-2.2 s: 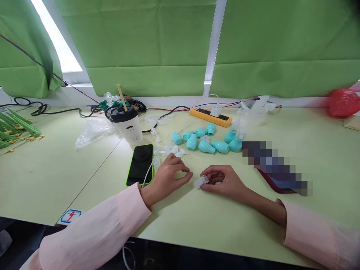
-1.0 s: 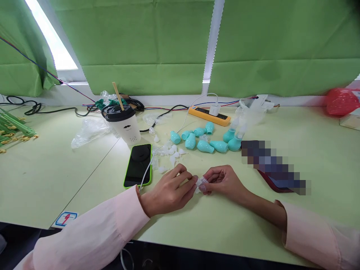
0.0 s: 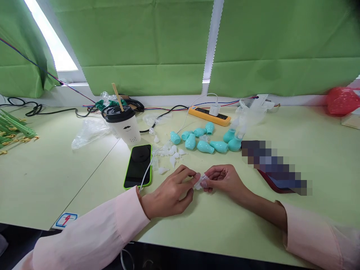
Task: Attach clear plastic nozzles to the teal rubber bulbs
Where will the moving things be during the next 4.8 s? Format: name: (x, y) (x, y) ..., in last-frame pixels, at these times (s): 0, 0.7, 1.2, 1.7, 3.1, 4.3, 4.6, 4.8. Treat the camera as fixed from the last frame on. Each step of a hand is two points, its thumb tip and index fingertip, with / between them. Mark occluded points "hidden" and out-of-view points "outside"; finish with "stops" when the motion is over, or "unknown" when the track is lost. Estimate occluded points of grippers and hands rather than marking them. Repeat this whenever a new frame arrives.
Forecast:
clear plastic nozzle: (201, 182) (202, 182) (192, 174) (189, 176) (190, 173) (190, 179) stops
teal rubber bulb: (205, 148) (205, 148) (205, 148) (203, 148) (211, 169) (210, 180) stops
left hand: (192, 191)/(207, 184) (190, 190)/(203, 182) (192, 181)/(195, 166) (191, 181)/(198, 172) (193, 178)/(192, 169) (194, 184)/(195, 175) stops
right hand: (203, 186)/(203, 180) (202, 190)/(202, 180) (205, 170)/(203, 152) (208, 155)/(206, 149) (214, 182)/(210, 162) (213, 192)/(206, 174) (213, 185)/(204, 178) (212, 181)/(211, 190)

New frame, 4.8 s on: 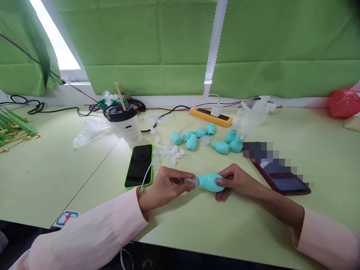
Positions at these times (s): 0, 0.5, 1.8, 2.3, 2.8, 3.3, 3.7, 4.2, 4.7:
clear plastic nozzle: (193, 181) (194, 183) (212, 181) (205, 174) (200, 172) (202, 175) (203, 176) (205, 180) (205, 186)
teal rubber bulb: (212, 182) (212, 183) (221, 165) (219, 162) (219, 177) (222, 176) (224, 181) (229, 190) (229, 192)
white silicone tip: hidden hidden hidden hidden (190, 169) (192, 174) (192, 174) (192, 178) (193, 184)
left hand: (196, 186)/(197, 178) (197, 190)/(201, 183) (173, 160)/(176, 159) (168, 168)/(166, 170) (186, 168)/(186, 165) (191, 176)/(190, 170) (191, 177)/(187, 172) (195, 185)/(196, 174) (194, 192)/(198, 187)
right hand: (214, 182)/(213, 191) (211, 171)/(215, 195) (222, 160)/(215, 158) (222, 159)/(217, 162) (222, 180)/(219, 168) (211, 184)/(209, 172) (210, 187)/(212, 176) (215, 190)/(214, 182) (215, 196)/(214, 187)

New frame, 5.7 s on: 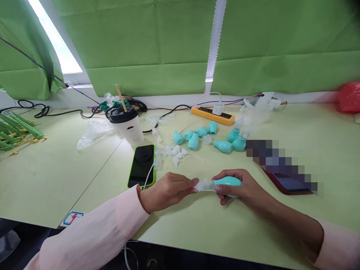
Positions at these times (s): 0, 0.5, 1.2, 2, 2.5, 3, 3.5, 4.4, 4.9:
clear plastic nozzle: (208, 185) (207, 190) (208, 190) (209, 198) (229, 139) (228, 127) (222, 126) hidden hidden
teal rubber bulb: (228, 185) (228, 191) (230, 201) (220, 199) (218, 151) (224, 134) (222, 136) (217, 136) (217, 136)
white silicone tip: (198, 186) (198, 191) (195, 187) (198, 194) (236, 130) (230, 119) (221, 121) hidden hidden
left hand: (195, 193)/(203, 184) (197, 196)/(202, 197) (200, 198)/(203, 185) (204, 203)/(208, 192) (192, 184)/(201, 175) (192, 185)/(203, 183) (192, 185)/(203, 183) (190, 194)/(198, 193) (195, 193)/(195, 194)
right hand: (215, 188)/(212, 184) (212, 199)/(216, 191) (217, 201)/(214, 197) (210, 205)/(204, 197) (228, 142)/(233, 140) (227, 126)/(227, 117) (226, 126)/(226, 127) (183, 145)/(183, 143) (173, 139)/(177, 136)

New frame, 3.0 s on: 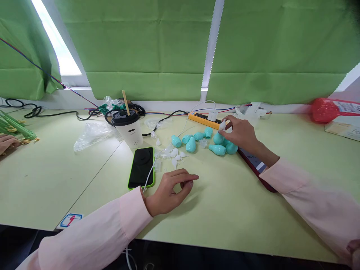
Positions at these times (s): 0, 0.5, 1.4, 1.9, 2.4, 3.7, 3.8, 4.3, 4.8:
white silicone tip: (224, 124) (216, 126) hidden hidden hidden hidden hidden hidden hidden
teal rubber bulb: (176, 141) (176, 141) (176, 141) (175, 140) (184, 140) (211, 170) (211, 169) stops
left hand: (192, 182)/(202, 180) (192, 182)/(201, 181) (190, 191)/(197, 191) (194, 190)/(194, 192) (177, 165)/(180, 156) (178, 163)/(177, 164) (178, 163)/(178, 165) (178, 160)/(176, 167) (156, 139)/(158, 138)
right hand: (221, 131)/(222, 122) (220, 130)/(221, 132) (182, 148)/(182, 145) (172, 141)/(176, 139) (185, 142)/(183, 135) (211, 177)/(211, 164) (211, 177)/(211, 165) (210, 176)/(211, 165) (212, 173)/(213, 163)

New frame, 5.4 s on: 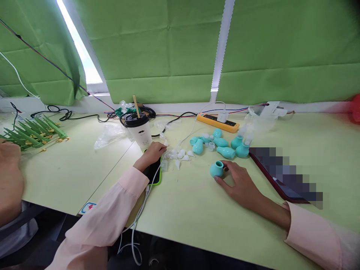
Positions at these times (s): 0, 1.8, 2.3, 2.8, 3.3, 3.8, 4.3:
clear plastic nozzle: (166, 153) (190, 169) (205, 175) (205, 178) (211, 182) (213, 184) (213, 185)
left hand: (166, 149)/(168, 151) (189, 162)/(190, 166) (202, 165)/(203, 169) (202, 169)/(204, 174) (207, 184)/(203, 179) (209, 184)/(209, 180) (209, 186)/(209, 182)

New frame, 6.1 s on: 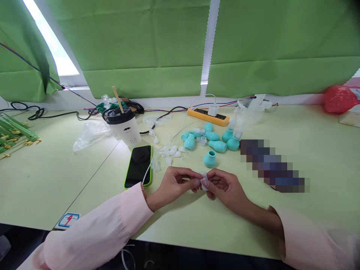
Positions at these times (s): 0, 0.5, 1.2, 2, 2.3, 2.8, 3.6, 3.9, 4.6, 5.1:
teal rubber bulb: (210, 159) (210, 159) (210, 159) (210, 159) (210, 159) (210, 159) (210, 159) (210, 159) (206, 164) (191, 172)
clear plastic nozzle: (205, 182) (204, 183) (206, 181) (204, 186) (205, 184) (204, 186) (205, 176) (207, 175) (206, 170) (214, 163)
left hand: (204, 182)/(205, 180) (203, 184)/(207, 180) (202, 180)/(207, 177) (204, 196)/(204, 191) (204, 192)/(203, 187) (205, 194)/(201, 192) (188, 167)/(191, 157) (188, 171)/(188, 154) (200, 186)/(201, 159) (190, 179)/(199, 166)
right hand: (202, 186)/(204, 185) (203, 188)/(202, 184) (203, 190)/(200, 179) (205, 191)/(202, 182) (206, 190)/(202, 180) (204, 191)/(199, 182) (205, 182)/(200, 173) (207, 180)/(205, 174) (205, 177)/(201, 167) (212, 170)/(211, 163)

